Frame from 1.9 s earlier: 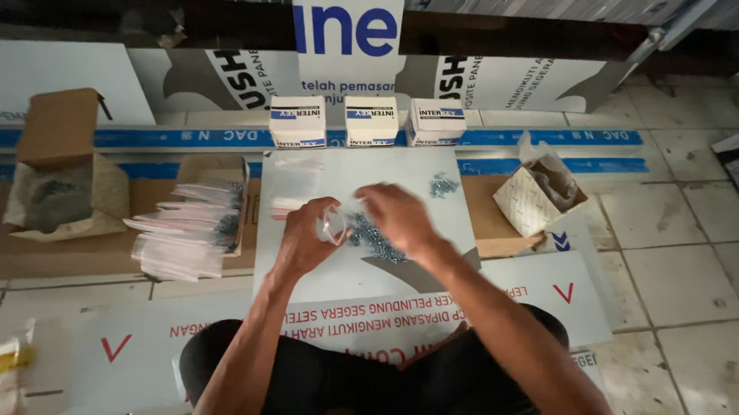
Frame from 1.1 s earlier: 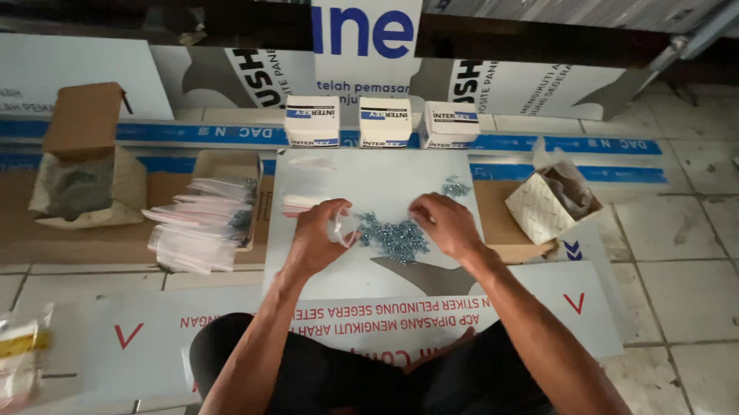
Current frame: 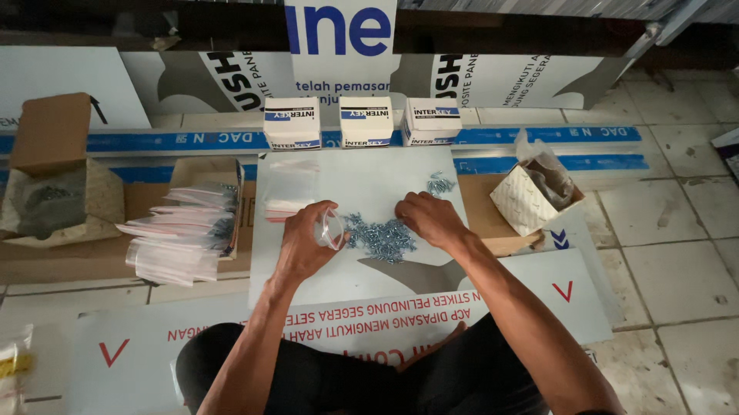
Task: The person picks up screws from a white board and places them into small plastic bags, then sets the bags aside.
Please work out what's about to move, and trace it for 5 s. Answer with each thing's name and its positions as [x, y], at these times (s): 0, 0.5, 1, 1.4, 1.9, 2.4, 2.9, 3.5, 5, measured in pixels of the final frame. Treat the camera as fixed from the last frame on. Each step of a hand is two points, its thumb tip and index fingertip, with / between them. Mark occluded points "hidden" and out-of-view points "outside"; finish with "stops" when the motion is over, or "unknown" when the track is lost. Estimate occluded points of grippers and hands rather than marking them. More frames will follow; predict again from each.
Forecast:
small clear zip bag: [329, 229] [328, 230] [327, 228] [324, 226] [325, 229] [309, 224] [322, 226] [329, 231] [327, 225]
left hand: [346, 237]/[335, 205] [347, 238]/[333, 204] [345, 237]/[333, 203] [343, 233]/[330, 204] [340, 232]/[333, 209] [327, 223]/[314, 204] [335, 229]/[329, 211] [347, 232]/[338, 213] [347, 230]/[336, 206]
right hand: [403, 219]/[398, 215] [360, 212]/[357, 210] [414, 193]/[408, 188] [414, 215]/[414, 211] [341, 225]/[340, 221] [407, 202]/[406, 200] [418, 249]/[418, 240] [381, 223]/[382, 216] [340, 223]/[338, 213]

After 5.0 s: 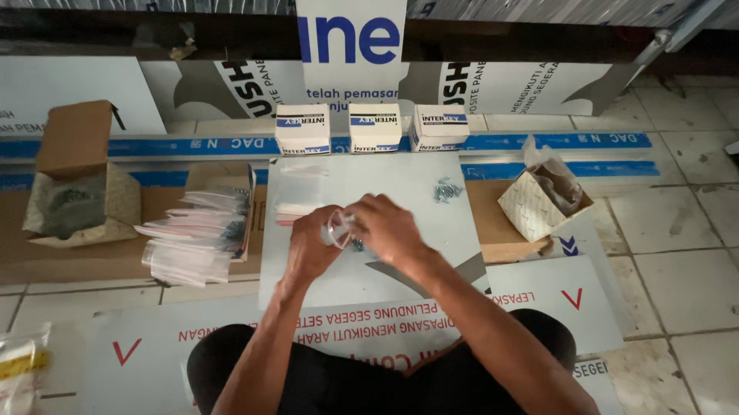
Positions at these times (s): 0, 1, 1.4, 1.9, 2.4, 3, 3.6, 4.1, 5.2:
small clear zip bag: [337, 228] [331, 226] [330, 226] [329, 227] [330, 224] [314, 217] [330, 221] [326, 219] [310, 216]
left hand: [356, 234]/[346, 210] [355, 235]/[330, 214] [355, 234]/[331, 215] [350, 233]/[326, 213] [352, 230]/[327, 212] [341, 220]/[316, 203] [350, 231]/[333, 204] [349, 223]/[327, 201] [331, 219]/[313, 200]
right hand: [349, 226]/[347, 217] [426, 243]/[425, 235] [401, 223]/[403, 218] [390, 209]/[386, 208] [433, 241]/[433, 237] [433, 245]/[427, 234] [334, 216]/[327, 195] [439, 225]/[434, 218] [410, 214]/[404, 212]

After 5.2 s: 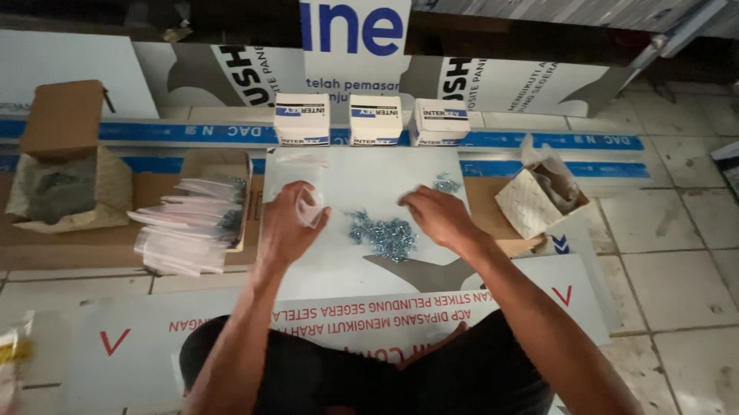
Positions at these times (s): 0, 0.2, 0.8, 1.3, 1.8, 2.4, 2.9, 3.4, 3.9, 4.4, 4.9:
small clear zip bag: [308, 206] [319, 217] [330, 221] [333, 221] [329, 219] [329, 220] [326, 219] [331, 220] stops
left hand: [329, 210]/[312, 190] [331, 224]/[327, 199] [346, 225]/[336, 201] stops
right hand: [408, 207]/[403, 205] [424, 233]/[413, 221] [404, 227]/[402, 224] [365, 209]/[360, 200] [385, 193]/[378, 188] [400, 219]/[399, 217] [408, 225]/[406, 224] [376, 207]/[376, 199] [385, 211]/[381, 208] [406, 226]/[404, 223] [357, 215]/[355, 210]

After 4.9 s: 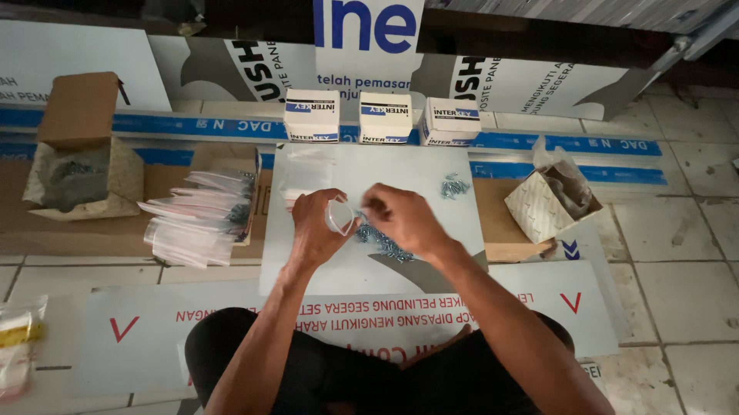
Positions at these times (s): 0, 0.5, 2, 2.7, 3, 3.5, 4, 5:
small clear zip bag: [341, 216] [336, 215] [336, 215] [331, 216] [331, 215] [325, 213] [337, 215] [330, 210]
left hand: [355, 222]/[343, 199] [353, 223]/[340, 195] [353, 224]/[339, 199] [354, 223]/[333, 195] [353, 221]/[335, 194] [346, 216]/[329, 193] [357, 222]/[343, 195] [346, 216]/[332, 196]
right hand: [364, 213]/[362, 208] [367, 198]/[364, 190] [371, 206]/[370, 197] [334, 202]/[334, 195] [352, 182]/[349, 175] [379, 210]/[373, 207] [370, 199]/[369, 195] [422, 233]/[423, 229]

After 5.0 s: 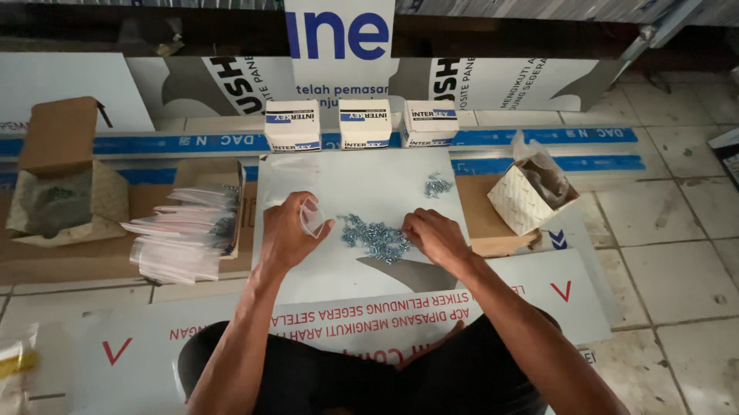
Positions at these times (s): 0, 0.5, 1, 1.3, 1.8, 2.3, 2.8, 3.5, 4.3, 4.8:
right hand: [406, 234]/[407, 230] [412, 235]/[410, 231] [339, 215]/[338, 210] [358, 202]/[354, 197] [387, 233]/[387, 230] [340, 207]/[342, 203] [413, 214]/[412, 213] [415, 228]/[413, 228] [418, 233]/[417, 230] [349, 217]/[352, 211]

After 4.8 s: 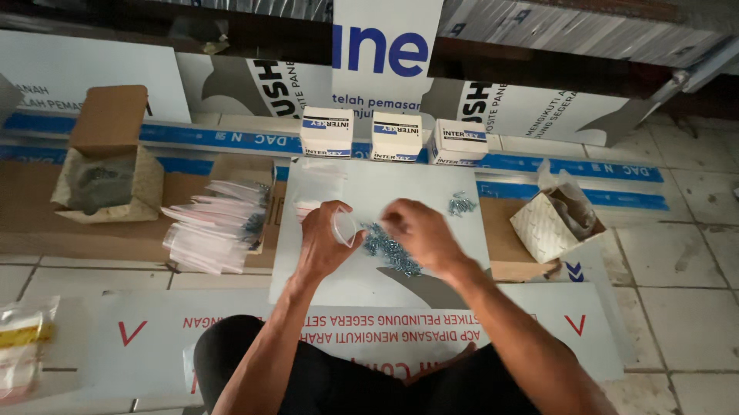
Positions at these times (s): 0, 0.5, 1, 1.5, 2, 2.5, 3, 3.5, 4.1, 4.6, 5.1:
small clear zip bag: [344, 227] [348, 223] [338, 228] [337, 226] [395, 203] [415, 212] [415, 215] [413, 216] [412, 215] [408, 217] [403, 215]
left hand: [363, 235]/[347, 209] [361, 223]/[346, 209] [348, 234]/[330, 205] [337, 222]/[330, 207] [381, 198]/[387, 189] [404, 202]/[405, 202] [397, 208]/[399, 204] [403, 207]/[403, 203] [400, 204]/[398, 200] [391, 207]/[392, 201] [397, 207]/[396, 204]
right hand: [380, 226]/[383, 221] [362, 219]/[365, 216] [363, 222]/[362, 221] [362, 222]/[359, 221] [415, 189]/[416, 186] [430, 206]/[435, 205] [439, 209]/[440, 207] [427, 210]/[429, 209] [430, 206]/[432, 207] [431, 214]/[437, 212] [414, 213]/[419, 210]

